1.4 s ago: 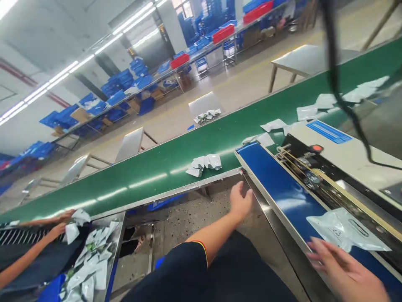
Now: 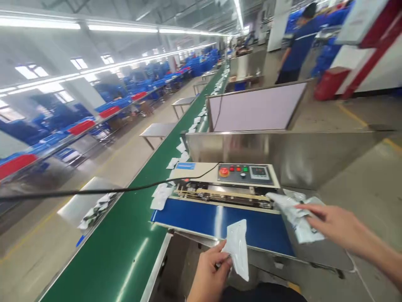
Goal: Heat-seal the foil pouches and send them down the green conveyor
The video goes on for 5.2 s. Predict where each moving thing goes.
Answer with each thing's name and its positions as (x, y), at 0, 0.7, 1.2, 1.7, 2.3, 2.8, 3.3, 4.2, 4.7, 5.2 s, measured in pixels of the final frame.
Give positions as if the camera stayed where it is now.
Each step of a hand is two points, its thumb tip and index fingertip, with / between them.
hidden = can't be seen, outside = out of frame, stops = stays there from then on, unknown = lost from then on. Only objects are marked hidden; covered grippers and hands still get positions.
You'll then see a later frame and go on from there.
white foil pouch: (237, 247) (299, 210) (308, 223) (313, 220) (314, 220) (283, 210) (184, 186) stops
white foil pouch: hidden hidden hidden outside (368, 246) (318, 225) (319, 201) (319, 206) (317, 207) (279, 198)
left hand: (232, 260)/(237, 277) (288, 223)/(284, 232) (295, 216)/(289, 215) (299, 227)/(290, 228) (284, 215)/(282, 231) (263, 205)/(262, 217) (323, 247)/(306, 230) (289, 217)/(293, 225) (286, 213)/(282, 231) (262, 201)/(261, 216)
right hand: (303, 216)/(294, 210) (305, 233)/(288, 224) (297, 222)/(290, 225) (347, 231)/(348, 235) (309, 225)/(312, 234) (278, 211)/(289, 217) (301, 200)/(293, 211) (305, 229)/(300, 235) (307, 224)/(308, 231) (287, 210)/(292, 218)

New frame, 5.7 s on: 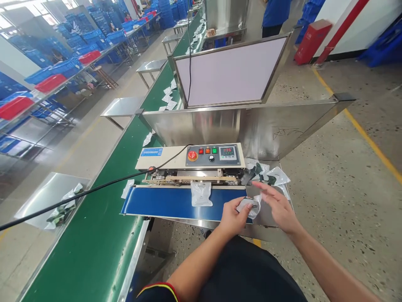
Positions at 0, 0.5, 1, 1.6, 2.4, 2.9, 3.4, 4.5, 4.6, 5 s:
white foil pouch: (250, 206) (258, 204) (249, 196) (206, 192) (206, 192) (206, 192) hidden hidden hidden hidden
white foil pouch: hidden hidden hidden hidden (260, 202) (237, 195) (149, 188) stops
white foil pouch: hidden hidden hidden hidden hidden hidden (251, 173) (229, 193) (221, 194) (221, 194)
left hand: (252, 204)/(254, 203) (247, 194)/(246, 193) (239, 185)/(238, 194) (223, 197)/(224, 195) (250, 195)/(254, 199) (228, 183)/(230, 191) (232, 198)/(235, 192) (218, 185)/(217, 187) (209, 188)/(207, 187) (232, 194)/(232, 189)
right hand: (259, 190)/(251, 186) (264, 202)/(258, 204) (255, 193)/(255, 197) (262, 164)/(261, 166) (261, 203)/(257, 205) (244, 182)/(247, 188) (258, 166)/(261, 170) (252, 175)/(253, 182) unknown

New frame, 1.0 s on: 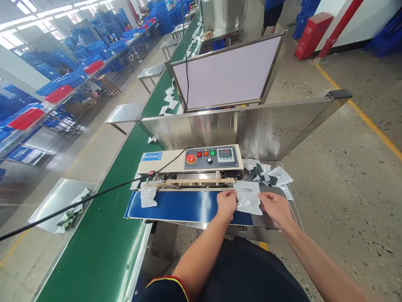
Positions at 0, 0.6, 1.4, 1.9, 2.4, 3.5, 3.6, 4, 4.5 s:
white foil pouch: (248, 198) (206, 195) (206, 195) (206, 195) hidden hidden hidden hidden hidden
white foil pouch: hidden hidden (257, 205) (236, 197) (149, 193) (149, 193) (149, 193) (149, 193) hidden
white foil pouch: hidden hidden hidden hidden (251, 175) (229, 195) (221, 196) stops
white foil pouch: hidden hidden hidden hidden hidden (261, 170) (261, 171) (262, 176) (261, 200)
left hand: (239, 187)/(238, 196) (222, 200)/(223, 198) (249, 197)/(254, 201) (228, 185)/(230, 193) (230, 201)/(233, 195) (218, 187)/(217, 189) (209, 191)/(207, 190) (231, 197)/(231, 191) (250, 195)/(255, 203)
right hand: (256, 195)/(255, 199) (262, 164)/(262, 166) (260, 205)/(257, 207) (244, 184)/(248, 190) (257, 168)/(260, 171) (253, 177)/(254, 184) unknown

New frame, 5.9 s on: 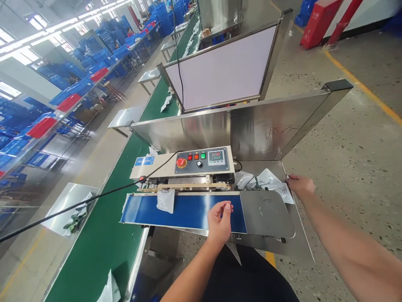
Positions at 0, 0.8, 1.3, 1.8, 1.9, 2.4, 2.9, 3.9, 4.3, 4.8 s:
white foil pouch: (283, 191) (258, 213) (242, 199) (220, 180) (220, 180) (220, 180) (220, 180) hidden hidden hidden
bunch of white foil pouches: (110, 289) (110, 289) (110, 289) (110, 289) (110, 289) (126, 260) (107, 276) (259, 168) (257, 175) (257, 175)
left hand: (229, 202)/(232, 204) (244, 207)/(248, 223) (223, 192)/(227, 202) (164, 247)/(153, 243) (152, 263)/(131, 263) (135, 272)/(134, 263) (114, 284)/(121, 265) (263, 178)/(253, 163) (253, 203)/(257, 196) (243, 214)/(247, 208)
right hand: (288, 178)/(289, 180) (263, 212)/(262, 213) (236, 195)/(242, 199) unknown

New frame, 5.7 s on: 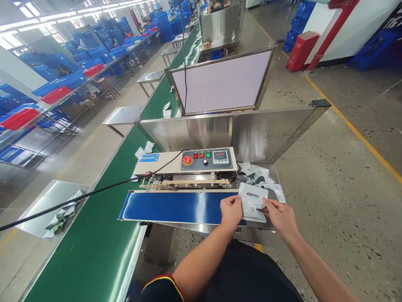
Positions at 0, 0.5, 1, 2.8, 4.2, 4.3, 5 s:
white foil pouch: (253, 202) (223, 196) (192, 197) hidden hidden hidden hidden
white foil pouch: hidden hidden (251, 173) (179, 196) hidden hidden hidden
white foil pouch: hidden hidden hidden (262, 198) (175, 196) stops
white foil pouch: hidden hidden hidden hidden (263, 190) (260, 190) (224, 195)
left hand: (240, 193)/(243, 205) (215, 191)/(217, 195) (226, 198)/(227, 192) (255, 199)/(260, 204) (257, 194)/(261, 193) (255, 194)/(260, 195) (214, 188)/(215, 193)
right hand: (261, 197)/(261, 204) (242, 184)/(244, 188) (255, 168)/(253, 171) (268, 191)/(271, 206) (266, 184)/(269, 193) (267, 186)/(266, 193) (249, 177)/(251, 180)

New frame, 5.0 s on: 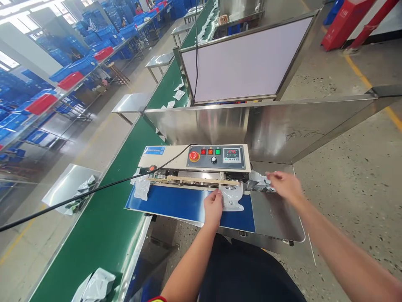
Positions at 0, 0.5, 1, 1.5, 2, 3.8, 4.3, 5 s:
white foil pouch: (232, 197) (198, 195) (198, 195) (198, 195) (198, 195) hidden hidden hidden
white foil pouch: hidden (277, 182) (270, 207) (235, 198) (200, 195) hidden hidden hidden
white foil pouch: hidden hidden hidden hidden (272, 174) (216, 197) stops
bunch of white foil pouches: (94, 286) (94, 286) (94, 286) (94, 286) (94, 286) (94, 286) (36, 297) outside
left hand: (221, 189)/(221, 193) (260, 204)/(259, 192) (259, 199)/(263, 204) (225, 187)/(227, 193) (251, 200)/(253, 195) (181, 209)/(179, 207) (142, 232)/(124, 227) (124, 241)/(129, 231)
right hand: (261, 178)/(263, 181) (283, 177)/(291, 182) (276, 205)/(274, 210) (255, 181)/(259, 188) (272, 178)/(279, 183) unknown

